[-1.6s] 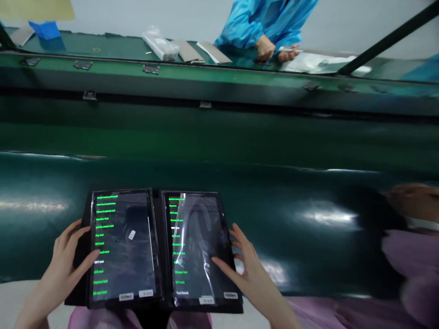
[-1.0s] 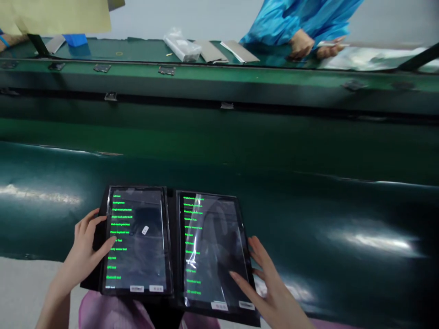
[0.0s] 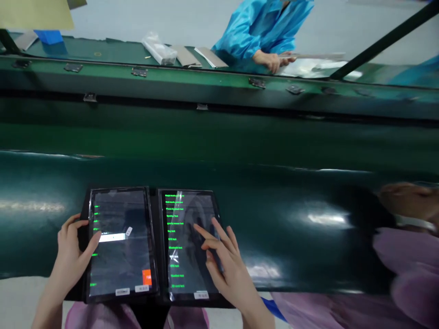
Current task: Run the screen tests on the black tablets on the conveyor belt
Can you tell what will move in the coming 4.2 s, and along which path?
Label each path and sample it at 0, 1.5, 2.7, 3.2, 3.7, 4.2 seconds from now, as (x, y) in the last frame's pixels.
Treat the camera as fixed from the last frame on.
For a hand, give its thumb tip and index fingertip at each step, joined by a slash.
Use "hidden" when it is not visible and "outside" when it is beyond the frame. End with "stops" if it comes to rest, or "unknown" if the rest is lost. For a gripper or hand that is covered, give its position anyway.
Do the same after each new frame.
black tablet with white screen sticker: (121, 243) hidden (115, 230) stops
black tablet with loose film: (192, 245) (189, 222) (289, 278) (255, 253) (255, 247) (263, 248)
left hand: (98, 233)/(87, 225) (182, 172)/(165, 177) (310, 157)/(266, 212) (270, 148)/(243, 189) (263, 146)/(235, 185) (270, 148)/(239, 186)
right hand: (210, 254)/(203, 254) (194, 279)/(217, 245) (263, 266)/(240, 255) (253, 290)/(230, 277) (246, 292)/(224, 279) (244, 292)/(224, 280)

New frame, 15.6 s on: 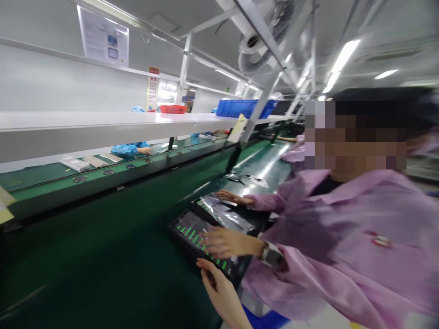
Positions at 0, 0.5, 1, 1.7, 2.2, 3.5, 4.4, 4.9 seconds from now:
black tablet with wrinkled film: hidden (12, 315) (153, 309) (155, 312) (150, 315) (150, 315) (166, 324) (184, 307)

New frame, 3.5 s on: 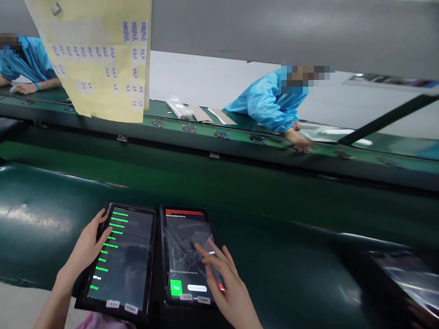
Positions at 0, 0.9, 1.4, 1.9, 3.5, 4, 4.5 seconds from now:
black tablet: (125, 259) hidden hidden (162, 251) (143, 254) hidden hidden
black tablet with wrinkled film: (190, 256) (199, 273) (223, 282) (248, 291) (219, 279) stops
right hand: (210, 269)/(203, 264) (226, 271)/(226, 254) unknown

